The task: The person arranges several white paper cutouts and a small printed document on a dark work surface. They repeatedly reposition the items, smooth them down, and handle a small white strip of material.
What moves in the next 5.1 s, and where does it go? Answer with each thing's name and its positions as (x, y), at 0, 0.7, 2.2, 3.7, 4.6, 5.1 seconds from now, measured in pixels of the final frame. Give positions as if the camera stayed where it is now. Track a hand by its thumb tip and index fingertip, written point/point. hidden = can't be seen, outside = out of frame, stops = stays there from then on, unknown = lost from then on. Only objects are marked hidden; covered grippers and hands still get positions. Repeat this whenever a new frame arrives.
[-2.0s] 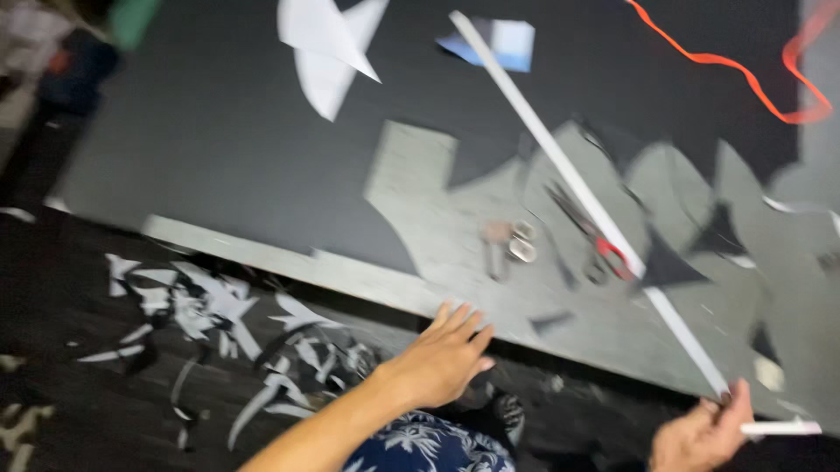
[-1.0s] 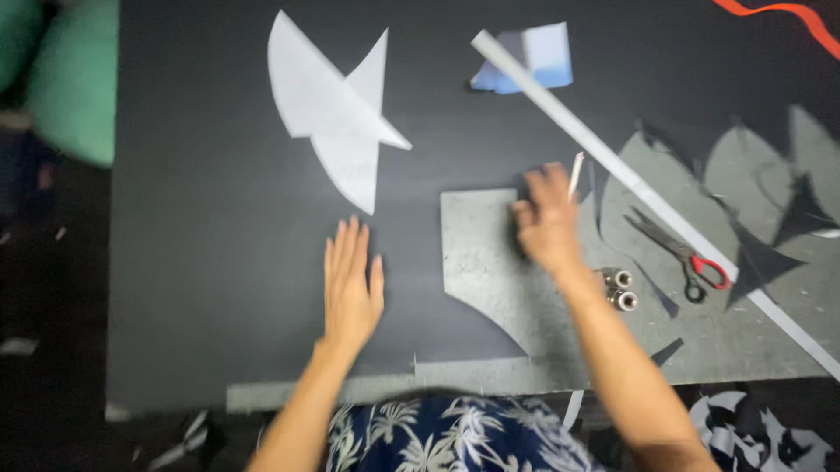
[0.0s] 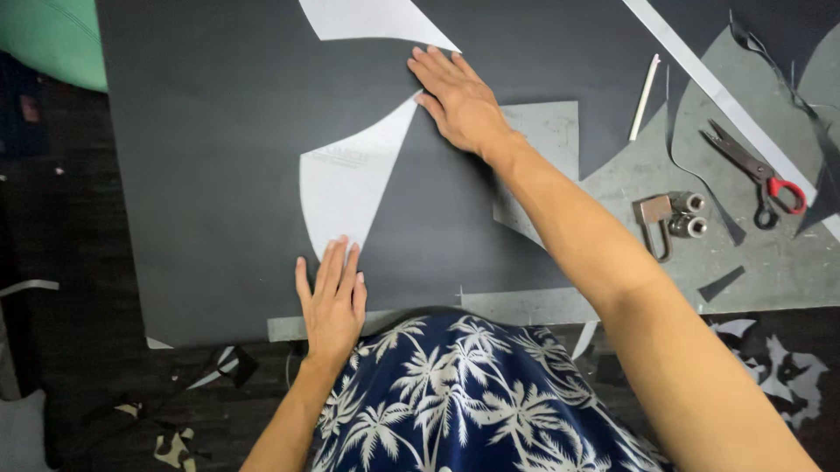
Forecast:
white fin-shaped paper cutout: (352, 177) (336, 175) (295, 162) (329, 165) (314, 167) (304, 160)
white curved paper cutout: (367, 20) outside (389, 171) (431, 186) (428, 178) (428, 154)
left hand: (360, 277)/(356, 248) (340, 218)/(313, 177) (361, 223)/(370, 188) (402, 235)/(410, 196) (387, 235)/(396, 197) (382, 230)/(388, 193)
right hand: (406, 88)/(396, 44) (416, 43)/outside (438, 239)/(442, 215) (481, 234)/(488, 205) (474, 241)/(479, 212) (518, 80)/(524, 51)

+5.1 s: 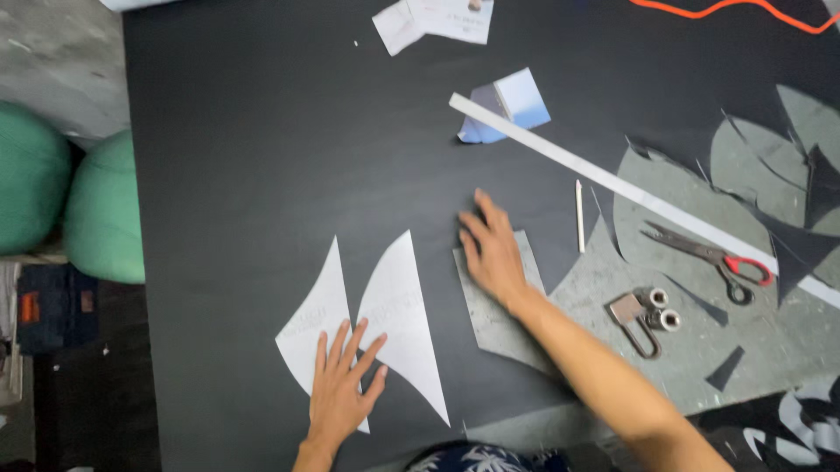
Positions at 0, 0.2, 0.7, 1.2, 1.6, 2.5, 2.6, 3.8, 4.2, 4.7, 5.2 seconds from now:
white fin-shaped paper cutout: (316, 323) (316, 323) (292, 346) stops
white curved paper cutout: (398, 315) (395, 312) (383, 294) (383, 294) (383, 294) (383, 294) (383, 294) (353, 339) (361, 322) (353, 320) (353, 320)
small narrow printed paper: (398, 28) (398, 28) (398, 28) (375, 145) (431, 313) (441, 326) (441, 325) (448, 314) (444, 317) (438, 317) (433, 270)
left hand: (384, 369)/(385, 337) (383, 370)/(383, 339) (388, 376)/(387, 352) (378, 370)/(377, 343) (399, 311)/(391, 287) (424, 292)/(418, 285) (419, 287)/(415, 278) (403, 365)/(376, 326) (412, 361)/(388, 319) (452, 384)/(444, 332) (445, 339)/(432, 276)
right hand: (464, 235)/(463, 216) (456, 166)/(457, 145) (361, 85)/(366, 53) (375, 195)/(378, 170) (456, 360)/(449, 335) (444, 408)/(452, 396) (445, 402)/(454, 383) (449, 394)/(450, 356) (450, 391)/(453, 353) (455, 386)/(455, 352) (474, 192)/(474, 173)

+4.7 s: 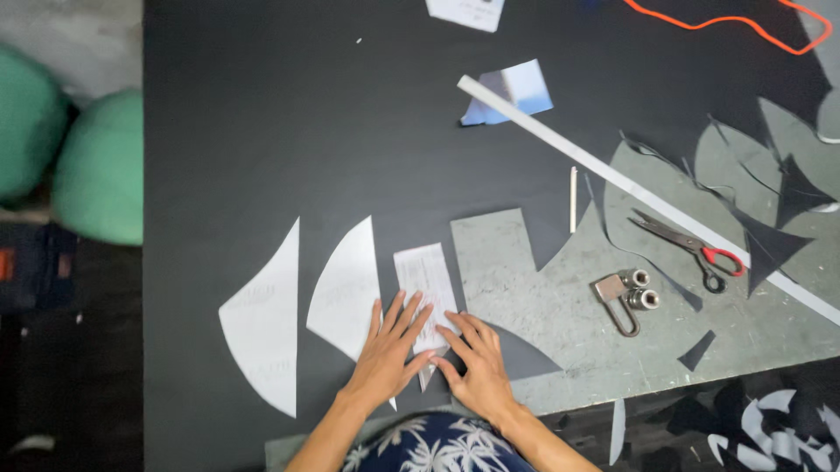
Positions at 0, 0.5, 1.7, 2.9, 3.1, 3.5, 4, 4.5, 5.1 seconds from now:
small narrow printed paper: (425, 295) (424, 244) (432, 109) stops
printed paper with portrait photo: (466, 12) (466, 12) (430, 164) (423, 324) (427, 324) (429, 328) (429, 332) (406, 274) (421, 300)
left hand: (434, 357)/(430, 305) (431, 314)/(423, 251) (363, 182)/(345, 156) (409, 381)/(408, 365) (398, 319)/(403, 297) (389, 291)/(388, 257) (390, 293)/(388, 263) (391, 314)/(385, 304) (422, 374)/(406, 369)
right hand: (437, 359)/(440, 326) (472, 169)/(472, 151) (479, 151)/(469, 136) (431, 376)/(422, 339) (434, 377)/(424, 340) (476, 336)/(476, 311) (481, 328)/(480, 308) (491, 322)/(489, 302) (423, 366)/(425, 322)

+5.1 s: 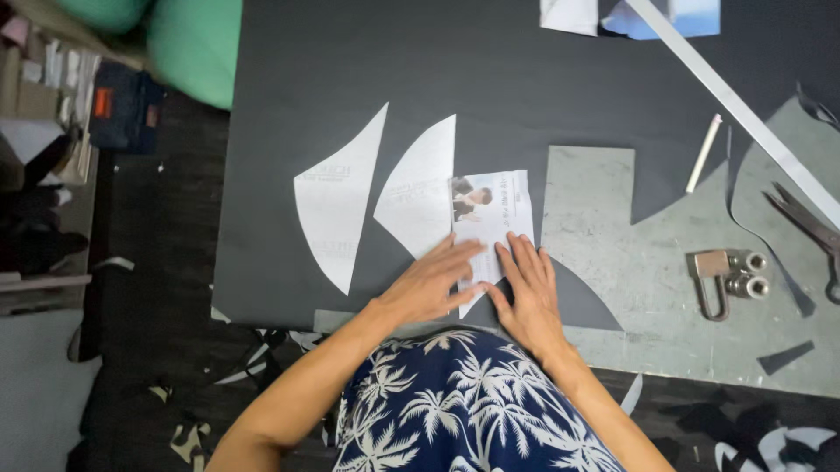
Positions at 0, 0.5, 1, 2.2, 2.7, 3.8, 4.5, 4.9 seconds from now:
white curved paper cutout: (423, 197) (410, 179) stops
printed paper with portrait photo: (490, 226) (494, 227) (491, 222) (492, 222) (491, 218) (488, 210) (490, 202) (489, 214)
left hand: (483, 293)/(466, 285) (467, 289)/(468, 228) (459, 306)/(475, 225) (450, 309)/(471, 219) (445, 311)/(470, 216) (441, 246)/(466, 212) (452, 257)/(473, 237) (448, 276)/(454, 264)
right hand: (485, 286)/(499, 244) (479, 285)/(502, 243) (492, 254)/(509, 218) (519, 215)/(533, 170) (518, 213)/(534, 168) stops

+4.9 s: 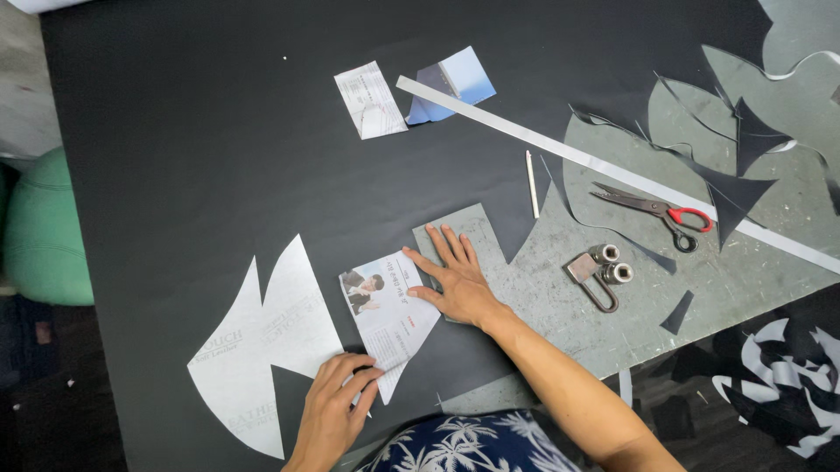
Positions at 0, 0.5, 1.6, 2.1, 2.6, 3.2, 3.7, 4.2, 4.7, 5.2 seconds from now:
printed paper with portrait photo: (388, 311) (388, 309) (389, 314) (388, 311) (392, 298) (381, 305) (374, 310) (369, 295) (369, 295) (361, 279)
blue and white printed paper: (451, 85) (451, 85) (451, 85) (451, 85) (451, 85) (440, 88) (501, 89) (481, 253) (389, 291) (386, 321)
left hand: (374, 389)/(376, 374) (379, 385)/(379, 373) (391, 408)/(388, 399) (387, 412)/(386, 411) (389, 362)/(385, 353) unknown
right hand: (410, 296)/(405, 253) (409, 295)/(405, 252) (409, 295)/(405, 251) (409, 295)/(404, 252) (404, 296)/(399, 253) (453, 70)/(487, 42) (503, 93)/(519, 62) (507, 250)/(501, 233) (418, 239)/(396, 249) (394, 275)/(368, 251)

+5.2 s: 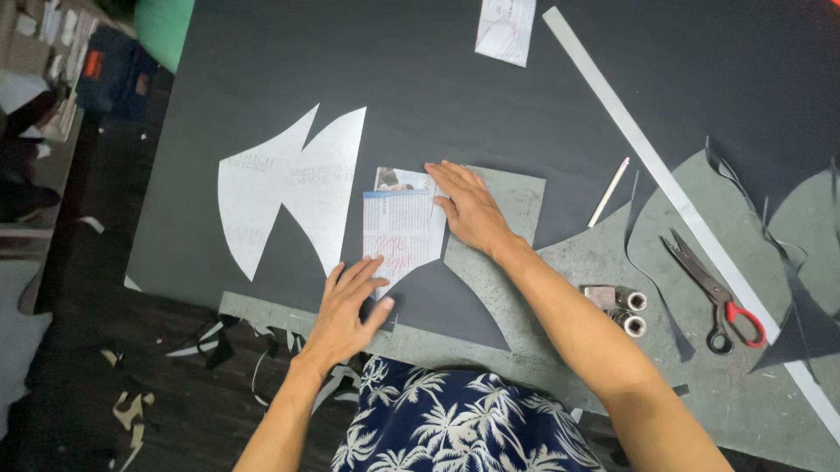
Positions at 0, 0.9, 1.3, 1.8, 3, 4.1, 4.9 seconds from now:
small narrow printed paper: (505, 29) (505, 29) (505, 29) (505, 29) (505, 29) (505, 29) (471, 109)
printed paper with portrait photo: (402, 181) (406, 191) (406, 191) (410, 191) (418, 183) (736, 53) (775, 33)
blue and white printed paper: (402, 236) (408, 255) (406, 252) (409, 255) (403, 243) (655, 74) (707, 39)
left hand: (379, 300)/(384, 288) (386, 296)/(396, 227) (387, 300)/(396, 225) (377, 316)/(398, 224) (372, 302)/(387, 207) (417, 194)/(414, 146) (443, 175)/(451, 148)
right hand: (433, 200)/(424, 164) (447, 199)/(443, 174) (443, 189)/(449, 159) (447, 197)/(460, 163) (447, 201)/(461, 168) (701, 87)/(772, 69) (530, 208)/(544, 187)

